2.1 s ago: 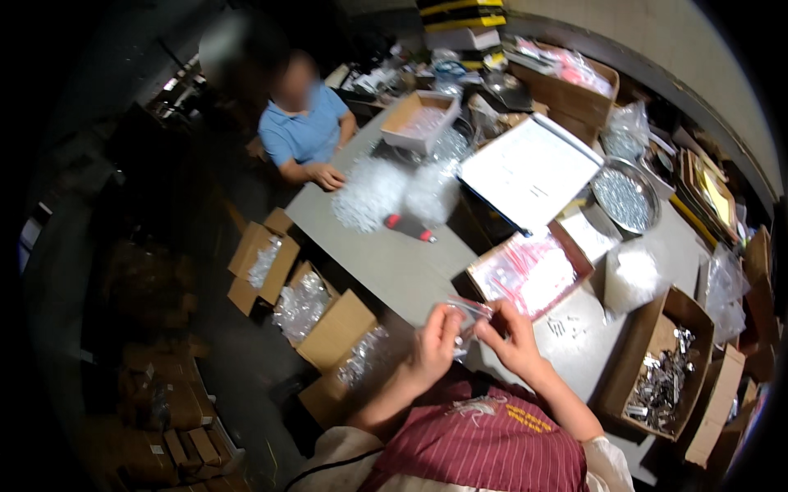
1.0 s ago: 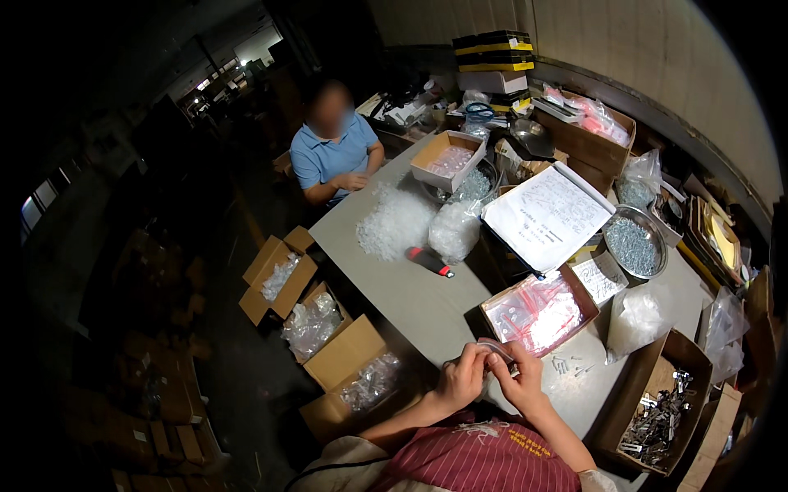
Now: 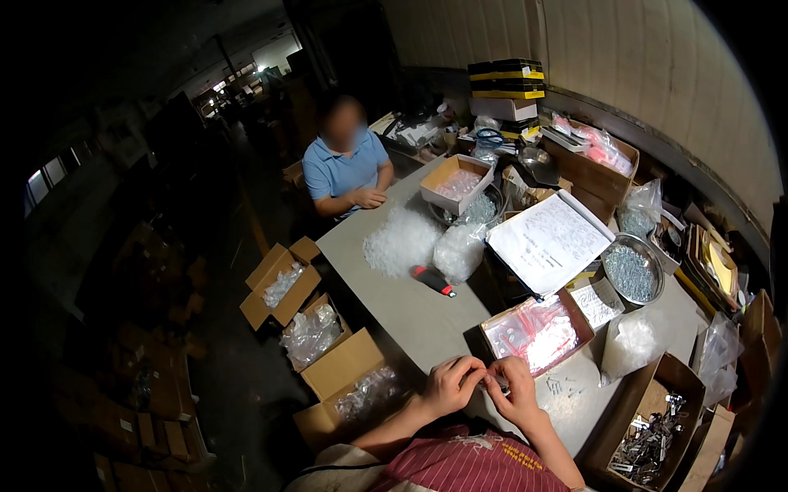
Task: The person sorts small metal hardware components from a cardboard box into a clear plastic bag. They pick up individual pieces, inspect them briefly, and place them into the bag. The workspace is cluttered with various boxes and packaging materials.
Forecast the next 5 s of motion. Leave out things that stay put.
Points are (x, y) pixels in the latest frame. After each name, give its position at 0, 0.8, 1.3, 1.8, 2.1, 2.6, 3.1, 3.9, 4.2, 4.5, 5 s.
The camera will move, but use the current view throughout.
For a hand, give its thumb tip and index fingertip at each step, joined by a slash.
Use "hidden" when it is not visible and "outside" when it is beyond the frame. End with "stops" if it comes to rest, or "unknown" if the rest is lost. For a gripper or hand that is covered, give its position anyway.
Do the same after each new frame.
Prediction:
small clear zip bag: (489, 383) (419, 352) (386, 385) hidden hidden hidden hidden hidden hidden hidden hidden
small clear zip bag: hidden hidden hidden (539, 323) (543, 321) (525, 348) (534, 354) (526, 369) (517, 369) (527, 368) (518, 380)
left hand: (482, 371)/(480, 368) (405, 336)/(408, 338) (376, 387)/(378, 386) (441, 354)/(444, 350) (462, 368)/(465, 362) (502, 362)/(504, 343) (522, 357)/(521, 338) (519, 374)/(521, 361) (519, 368)/(520, 359) (517, 378)/(518, 369) (516, 370)/(512, 368)
right hand: (487, 379)/(494, 374) (519, 347)/(522, 344) (533, 339)/(534, 333) (540, 331)/(548, 326) (552, 332)/(554, 328) (552, 344)/(542, 341) (549, 363)/(556, 352) (534, 371)/(533, 359) (522, 376)/(524, 355) (535, 371)/(534, 364) (525, 397)/(526, 378)

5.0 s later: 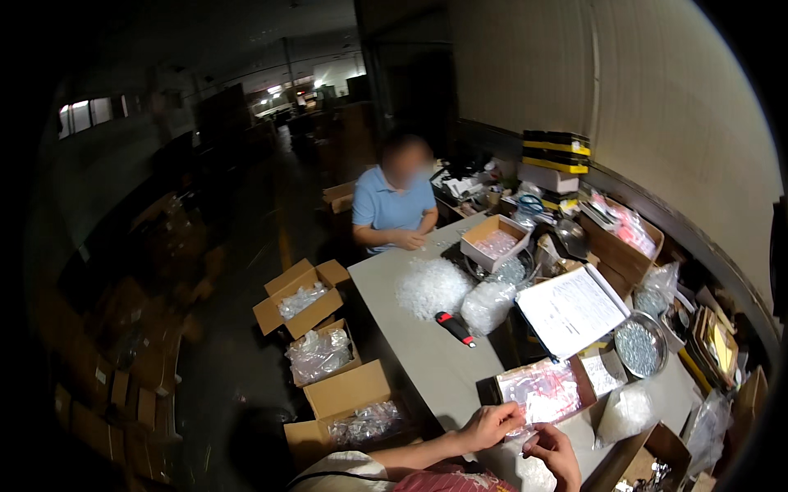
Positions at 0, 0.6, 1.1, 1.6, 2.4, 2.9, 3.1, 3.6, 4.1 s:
small clear zip bag: (522, 429) (533, 462) (533, 466) (527, 466) (536, 472) (544, 477) (541, 475) (533, 472) (595, 459)
left hand: (523, 420)/(519, 418) (532, 472)/(532, 458) (527, 469)/(537, 460) (528, 473)/(540, 459) (535, 476)/(545, 465) (546, 479)/(562, 468) (547, 477)/(563, 469) (533, 481)/(541, 468) (595, 468)/(605, 453)
right hand: (526, 446)/(529, 429) (546, 482)/(549, 462) (542, 481)/(546, 462) (566, 461)/(571, 451) (544, 482)/(551, 480) outside/(544, 477) outside/(557, 476) (653, 457)/(658, 460) (631, 462)/(627, 466)

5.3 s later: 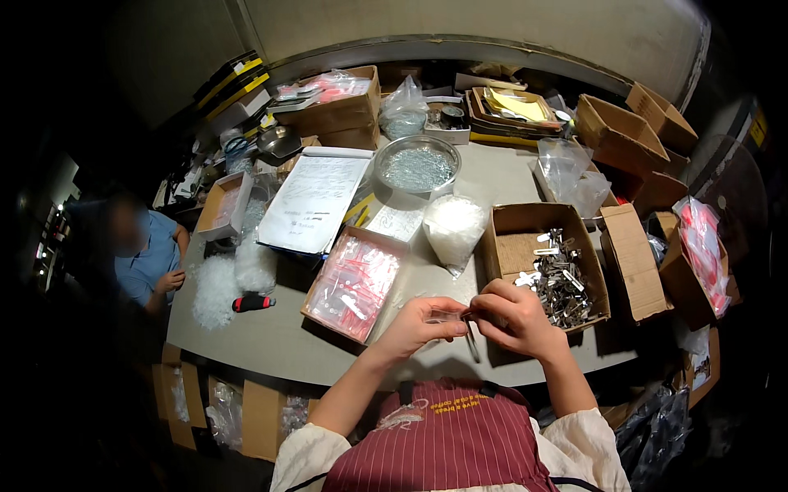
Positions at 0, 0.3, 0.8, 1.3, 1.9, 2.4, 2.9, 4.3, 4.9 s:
small clear zip bag: (446, 319) (444, 315) (448, 316) (445, 324) (448, 325) (445, 332) (446, 326) (290, 369) hidden
small clear zip bag: hidden hidden hidden hidden hidden hidden hidden (370, 260) (361, 285)
flat metal bracket: (472, 337) (467, 327) (454, 324) (446, 325) hidden hidden hidden (300, 375) hidden
left hand: (463, 327)/(468, 313) (460, 324)/(459, 300) (451, 313)/(452, 291) (455, 322)/(447, 306) (455, 325)/(450, 310) (451, 329)/(452, 310) (442, 322)/(441, 307) (268, 364)/(272, 361) (295, 340)/(289, 327)
right hand: (485, 317)/(480, 304) (477, 304)/(483, 297) (449, 308)/(456, 297) (439, 337)/(443, 325) (447, 330)/(449, 325) (444, 341)/(443, 329) (455, 316)/(457, 309) (368, 266)/(378, 248) (374, 278)/(365, 271)

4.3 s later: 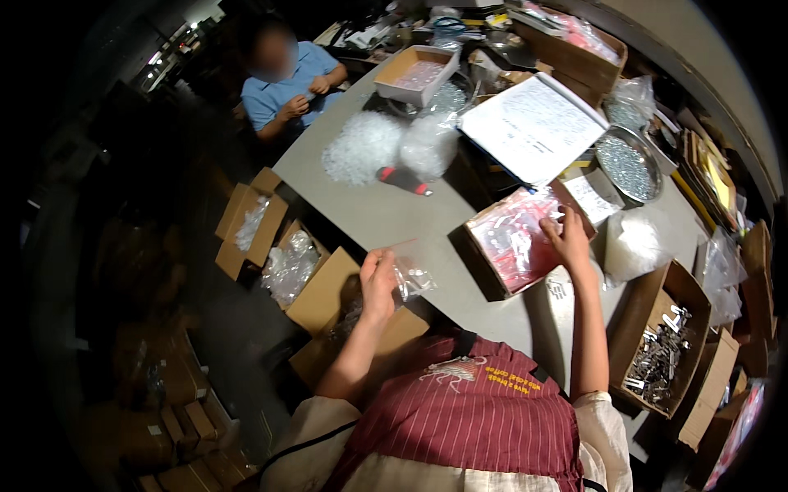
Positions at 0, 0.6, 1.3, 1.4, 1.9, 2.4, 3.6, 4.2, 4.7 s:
small clear zip bag: (547, 218) (544, 241) (534, 277) (530, 276) (546, 323) (568, 335) (562, 331) (608, 337) (611, 347)
flat metal bracket: hidden hidden hidden hidden hidden hidden (677, 324) (665, 344) (629, 353)
left hand: (389, 254)/(393, 252) (443, 250)/(447, 235) (530, 274)/(531, 271) (531, 285)/(524, 282) (546, 328)/(540, 317) (557, 339)/(573, 321) (565, 335)/(570, 329) (612, 341)/(618, 333) (613, 350)/(623, 340)
right hand: (543, 222)/(559, 211) (559, 244)/(558, 232) (572, 275)/(576, 265) (569, 286)/(573, 280) (558, 328)/(566, 323) (583, 350)/(584, 333) (672, 329)/(672, 328) (663, 350)/(669, 343) (634, 364)/(642, 356)

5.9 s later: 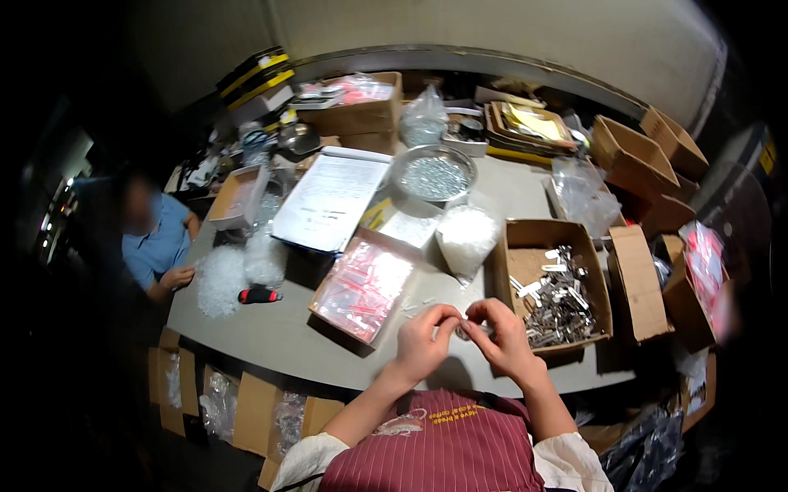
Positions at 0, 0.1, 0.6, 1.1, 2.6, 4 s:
small clear zip bag: (463, 330) (449, 343) (351, 370) (286, 401) hidden hidden
small clear zip bag: hidden hidden hidden hidden (414, 353) (443, 343)
flat metal bracket: (464, 332) (447, 350) hidden hidden hidden hidden
left hand: (454, 318)/(454, 315) (443, 324)/(442, 320) (332, 357)/(331, 354) (276, 388)/(274, 383) (417, 342)/(407, 346) (445, 340)/(442, 332)
right hand: (469, 326)/(474, 316) (454, 331)/(459, 325) (367, 363)/(372, 355) (406, 290)/(402, 276) (441, 317)/(449, 314) (480, 336)/(466, 324)

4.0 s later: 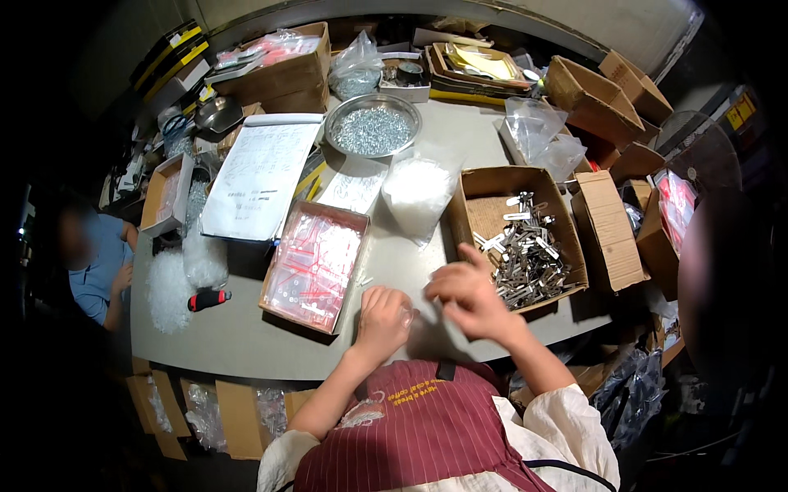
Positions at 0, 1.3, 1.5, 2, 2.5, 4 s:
small clear zip bag: (408, 317) (398, 317) (406, 304) (403, 309) (416, 301) (401, 323)
flat metal bracket: hidden (481, 236) (420, 291) (409, 280) (418, 299) (402, 327)
left hand: (409, 313)/(404, 306) (405, 316)/(400, 310) (417, 302)/(407, 295) (410, 299)/(405, 289) (417, 302)/(412, 293) (392, 309)/(386, 305)
right hand: (448, 306)/(430, 296) (484, 227)/(490, 226) (474, 250)/(476, 247) (415, 315)/(410, 306) (423, 284)/(428, 281) (399, 313)/(400, 301)

